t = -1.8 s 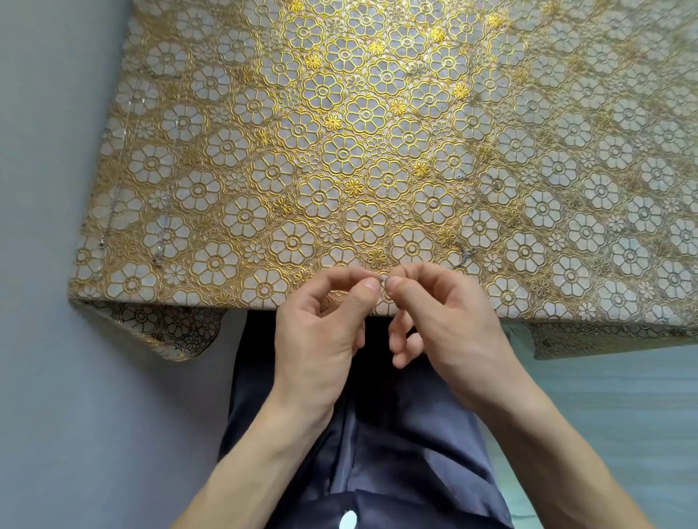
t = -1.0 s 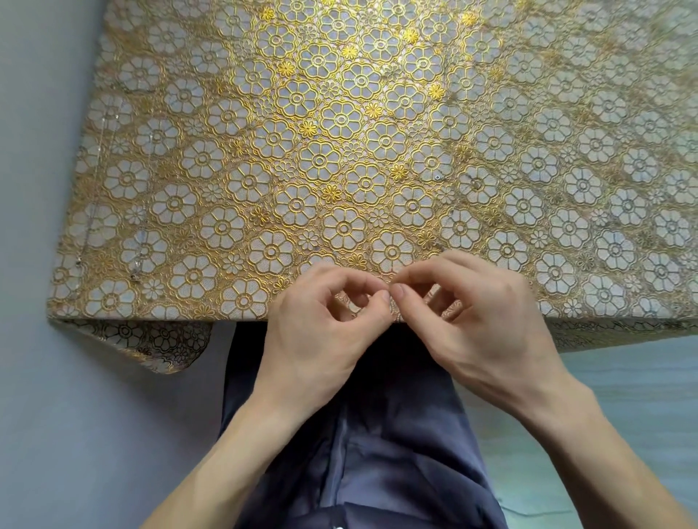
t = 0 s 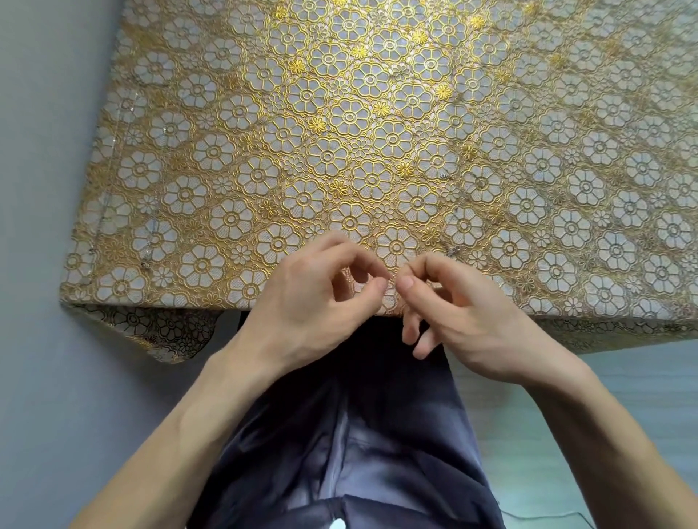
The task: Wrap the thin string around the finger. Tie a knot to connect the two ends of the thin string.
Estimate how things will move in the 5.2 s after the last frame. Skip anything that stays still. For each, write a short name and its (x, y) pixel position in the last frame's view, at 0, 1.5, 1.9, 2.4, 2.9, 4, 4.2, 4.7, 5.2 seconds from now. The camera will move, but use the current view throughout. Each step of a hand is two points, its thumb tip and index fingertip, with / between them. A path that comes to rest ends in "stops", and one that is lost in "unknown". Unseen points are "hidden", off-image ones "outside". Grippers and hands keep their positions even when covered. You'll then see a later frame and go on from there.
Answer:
thin silver string (fine chain): (393, 280) (388, 241) (392, 257) (396, 257) (395, 265) (397, 269) (403, 270) (409, 258) (399, 264)
left hand: (384, 282)/(385, 278) (390, 240)/(375, 244) (389, 264)/(382, 268) (391, 255)/(389, 260) (397, 265)/(390, 268) (402, 276)/(391, 271) (405, 274)/(391, 266) (403, 258)/(397, 255) (391, 271)/(397, 252)
right hand: (395, 275)/(400, 296) (386, 239)/(399, 240) (398, 260)/(402, 247) (413, 249)/(402, 241) (396, 269)/(396, 271) (396, 266)/(404, 281) (395, 269)/(404, 291) (412, 257)/(413, 271) (407, 256)/(415, 261)

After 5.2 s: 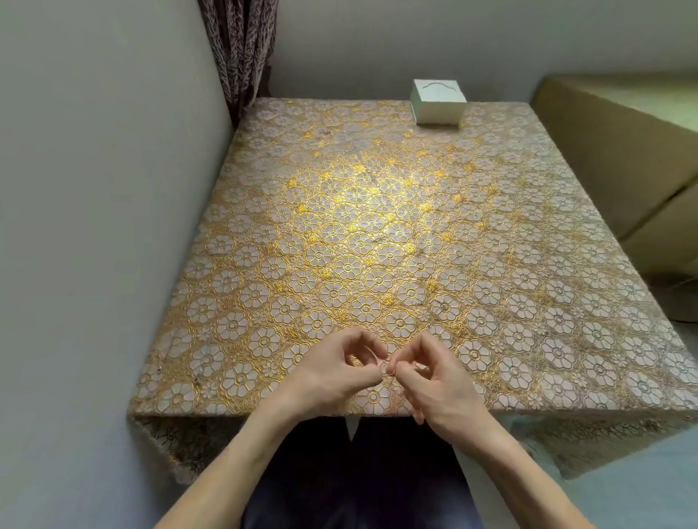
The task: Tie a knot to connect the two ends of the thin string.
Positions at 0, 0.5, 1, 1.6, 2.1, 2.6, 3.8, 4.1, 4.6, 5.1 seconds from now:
thin silver string (fine chain): (387, 368) (386, 364) (396, 357) (418, 340) (380, 289) (381, 333) (428, 355) (419, 363) (401, 377) (391, 389)
left hand: (382, 372)/(385, 358) (376, 355)/(387, 362) (366, 340)/(368, 349) (358, 339)/(359, 344) (352, 305)/(351, 310) (366, 340)/(361, 322) (415, 326)/(428, 326) (410, 348)/(423, 348) (389, 361)/(394, 353) (380, 392)/(378, 387)
right hand: (393, 362)/(399, 365) (387, 366)/(407, 364) (425, 363)/(432, 350) (491, 332)/(483, 326) (414, 259)/(410, 248) (393, 347)/(397, 334) (434, 360)/(429, 357) (420, 368)/(414, 367) (405, 382)/(406, 385) (395, 396)/(396, 399)

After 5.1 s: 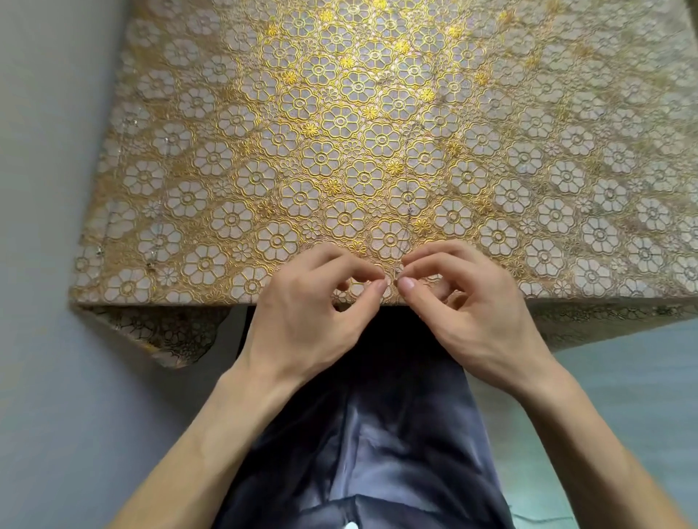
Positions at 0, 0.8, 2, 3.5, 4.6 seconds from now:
thin silver string (fine chain): (396, 277) (399, 284) (409, 288) (410, 291) (418, 283)
left hand: (382, 281)/(379, 274) (390, 287)/(388, 284) (410, 291)/(404, 293) (409, 292)/(407, 293) (416, 288)/(408, 290)
right hand: (400, 284)/(401, 288) (399, 291)/(402, 295) (414, 290)/(415, 285) (417, 291)/(417, 287) (432, 278)/(432, 281)

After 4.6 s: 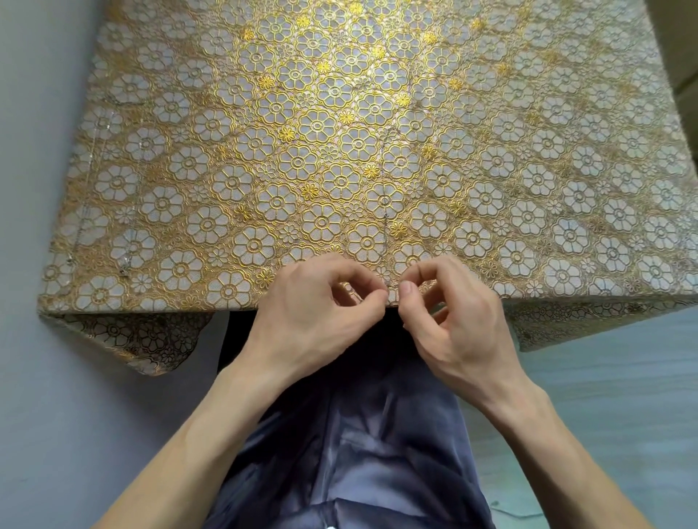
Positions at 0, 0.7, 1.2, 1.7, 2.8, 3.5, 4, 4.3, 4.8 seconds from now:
left hand: (389, 291)/(383, 293) (388, 287)/(385, 290) (391, 291)/(392, 290) (382, 283)/(381, 287) (391, 287)/(381, 290) (387, 294)/(393, 297) (392, 293)/(398, 277) (390, 289)/(388, 286) (386, 284)/(378, 285)
right hand: (405, 281)/(406, 284) (399, 285)/(402, 290) (399, 285)/(400, 291) (399, 285)/(402, 286) (391, 292)/(396, 304) (401, 293)/(400, 299) (391, 297)/(397, 302) (389, 295)/(395, 295) (382, 285)/(392, 289)

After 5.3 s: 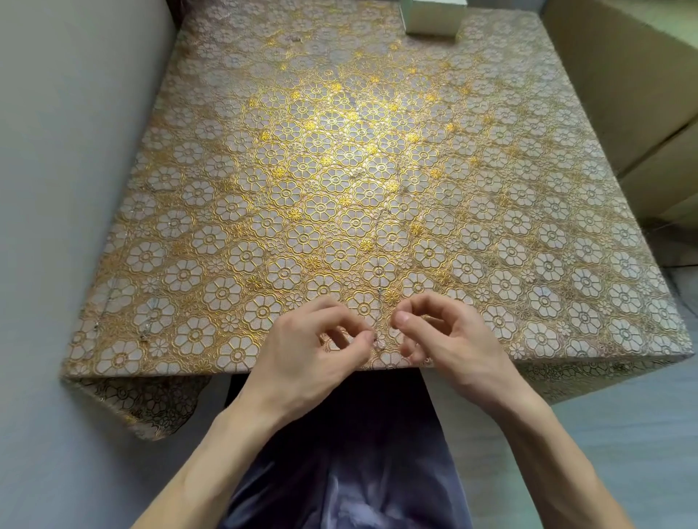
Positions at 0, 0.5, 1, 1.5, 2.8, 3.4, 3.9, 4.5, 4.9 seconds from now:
thin silver string (fine chain): (383, 327) (375, 334) (382, 343) (380, 329) (374, 338) (368, 323) (372, 312) (371, 300) (381, 301)
left hand: (377, 335)/(371, 341) (376, 336)/(371, 341) (384, 345)/(377, 339) (379, 334)/(373, 333) (377, 338)/(365, 339) (375, 325)/(371, 326) (369, 310)/(367, 313) (361, 285)/(364, 291) (363, 284)/(367, 290)
right hand: (393, 316)/(394, 321) (378, 336)/(381, 344) (383, 345)/(392, 347) (383, 330)/(384, 334) (378, 341)/(383, 335) (371, 335)/(370, 325) (378, 321)/(381, 325) (388, 305)/(390, 302) (389, 302)/(384, 311)

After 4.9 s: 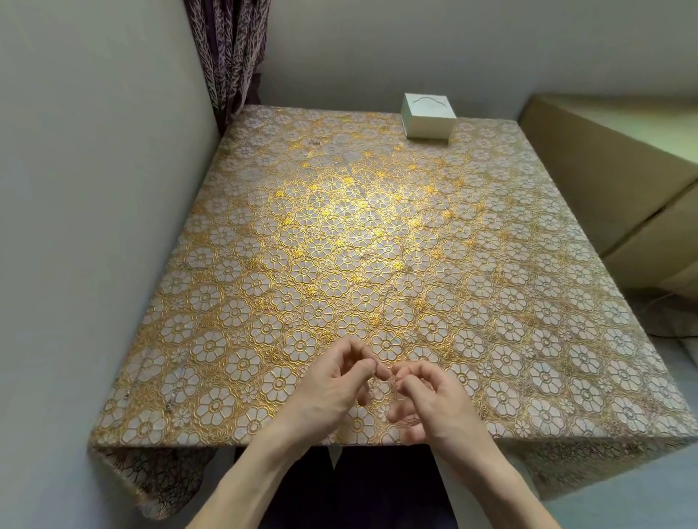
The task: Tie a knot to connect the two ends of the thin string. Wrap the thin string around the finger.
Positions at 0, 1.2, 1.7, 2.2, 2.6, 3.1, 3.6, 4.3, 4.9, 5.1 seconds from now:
thin silver string (fine chain): (389, 376) (397, 371) (387, 360) (381, 370) (384, 361) (366, 381) (334, 372) (361, 465) (353, 459) (359, 454)
left hand: (373, 359)/(376, 365) (390, 378)/(383, 364) (376, 364)/(367, 353) (348, 357)/(340, 344) (341, 363)/(327, 354) (328, 433)/(325, 411) (321, 431)/(316, 418) (354, 468)/(347, 446) (353, 458)/(345, 441) (354, 458)/(347, 443)
right hand: (396, 377)/(392, 385) (408, 362)/(405, 361) (415, 365)/(407, 355) (436, 370)/(425, 381) (443, 349)/(436, 356) (405, 336)/(410, 343) (350, 318)/(358, 312) (362, 474)/(355, 469) (356, 468)/(352, 466) (362, 463)/(359, 464)

